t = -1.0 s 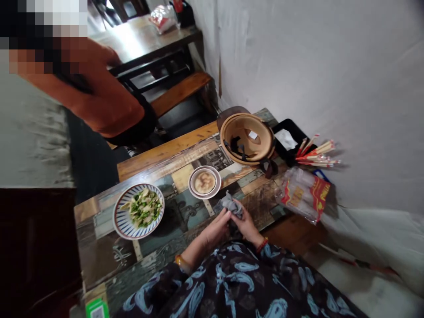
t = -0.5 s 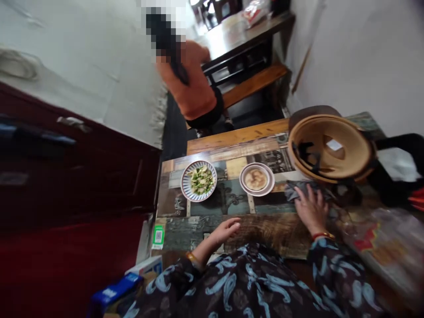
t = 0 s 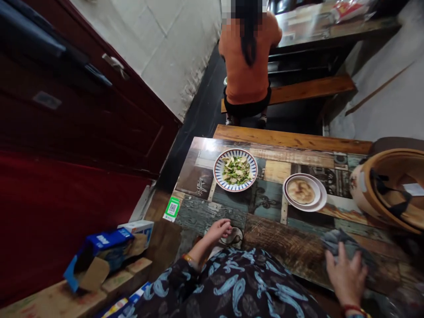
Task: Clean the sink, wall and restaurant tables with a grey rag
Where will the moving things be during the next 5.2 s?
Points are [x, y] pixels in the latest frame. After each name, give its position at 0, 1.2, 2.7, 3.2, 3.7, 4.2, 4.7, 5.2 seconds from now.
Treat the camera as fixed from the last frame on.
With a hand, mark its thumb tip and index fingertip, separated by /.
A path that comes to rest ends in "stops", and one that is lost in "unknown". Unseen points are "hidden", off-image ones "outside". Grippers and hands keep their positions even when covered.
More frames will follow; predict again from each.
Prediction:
grey rag: [342, 246] [269, 215] [271, 218] [315, 232] [265, 219] [263, 225] [287, 221] [289, 220]
blue-striped plate of green vegetables: [235, 170] [235, 170] [250, 174] [254, 178] stops
left hand: [232, 222]/[231, 222] [213, 187]/[214, 186] [241, 192]/[241, 184] [217, 205]/[216, 195] [200, 224]/[196, 204] stops
right hand: [328, 252]/[339, 242] [265, 226]/[270, 216] [271, 229]/[270, 217] [298, 233]/[307, 227] [277, 232]/[268, 221] [254, 229]/[251, 217] [289, 234]/[288, 220] [278, 226]/[287, 218]

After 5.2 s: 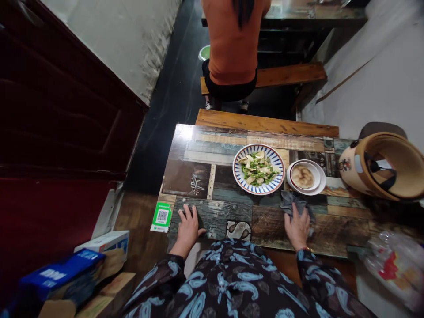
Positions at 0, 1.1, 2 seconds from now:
grey rag: [295, 206] [190, 131] [215, 171]
left hand: [202, 229]/[194, 207] [140, 224]/[143, 219] unknown
right hand: [287, 214]/[292, 204] [187, 141]/[192, 131] [205, 185]/[212, 173]

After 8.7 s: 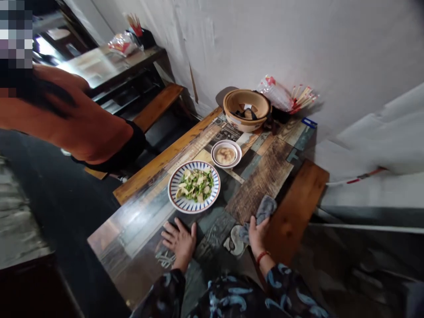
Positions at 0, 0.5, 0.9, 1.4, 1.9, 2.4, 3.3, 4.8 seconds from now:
grey rag: [261, 215] [249, 264] [213, 261] [246, 204] [210, 229] [219, 238] [175, 216] [120, 227]
blue-striped plate of green vegetables: [194, 186] [194, 186] [194, 186] [194, 186] [194, 187] [216, 200] [255, 194] [255, 194]
left hand: [192, 223]/[176, 220] [149, 308]/[153, 292] outside [163, 280]/[164, 272] [191, 210]/[187, 201] [212, 220]/[205, 207] [149, 238]/[141, 234] [147, 278]/[141, 261]
right hand: [255, 218]/[270, 215] [244, 278]/[245, 261] [202, 292]/[200, 271] [250, 217]/[243, 207] [211, 265]/[202, 255] [212, 260]/[204, 252] [178, 225]/[168, 220] [118, 242]/[117, 231]

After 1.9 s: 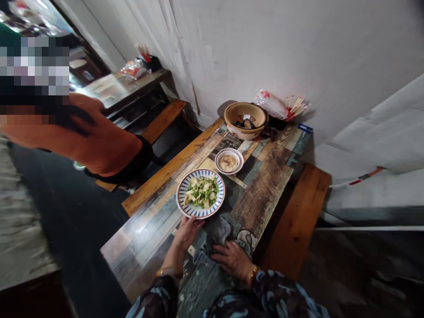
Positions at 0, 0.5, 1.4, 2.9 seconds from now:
grey rag: [217, 234] [227, 242] [184, 222] [133, 234]
blue-striped plate of green vegetables: [201, 193] [222, 205] [258, 198] [258, 198]
left hand: [199, 214]/[194, 207] [219, 223]/[212, 212] [160, 244]/[152, 241] [160, 284]/[153, 268]
right hand: [220, 269]/[211, 259] [221, 264]/[213, 256] [187, 231]/[177, 226] [131, 250]/[129, 239]

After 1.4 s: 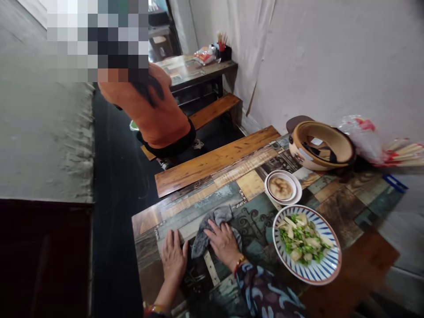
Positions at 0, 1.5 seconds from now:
grey rag: [213, 228] [162, 215]
left hand: [185, 240]/[177, 230] [174, 284]/[171, 261]
right hand: [214, 239]/[205, 229] [156, 229]/[157, 217]

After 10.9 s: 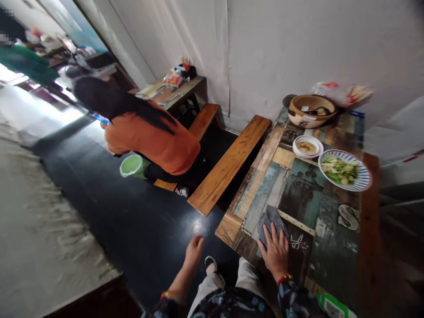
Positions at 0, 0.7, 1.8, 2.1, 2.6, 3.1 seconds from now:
grey rag: [273, 224] [272, 159] [267, 208] [252, 172] [288, 247] [244, 215]
right hand: [262, 240]/[265, 226] [264, 171]/[266, 164] [269, 217]/[266, 211] [246, 180]/[248, 172] [283, 253]/[283, 242] [237, 233]/[237, 223]

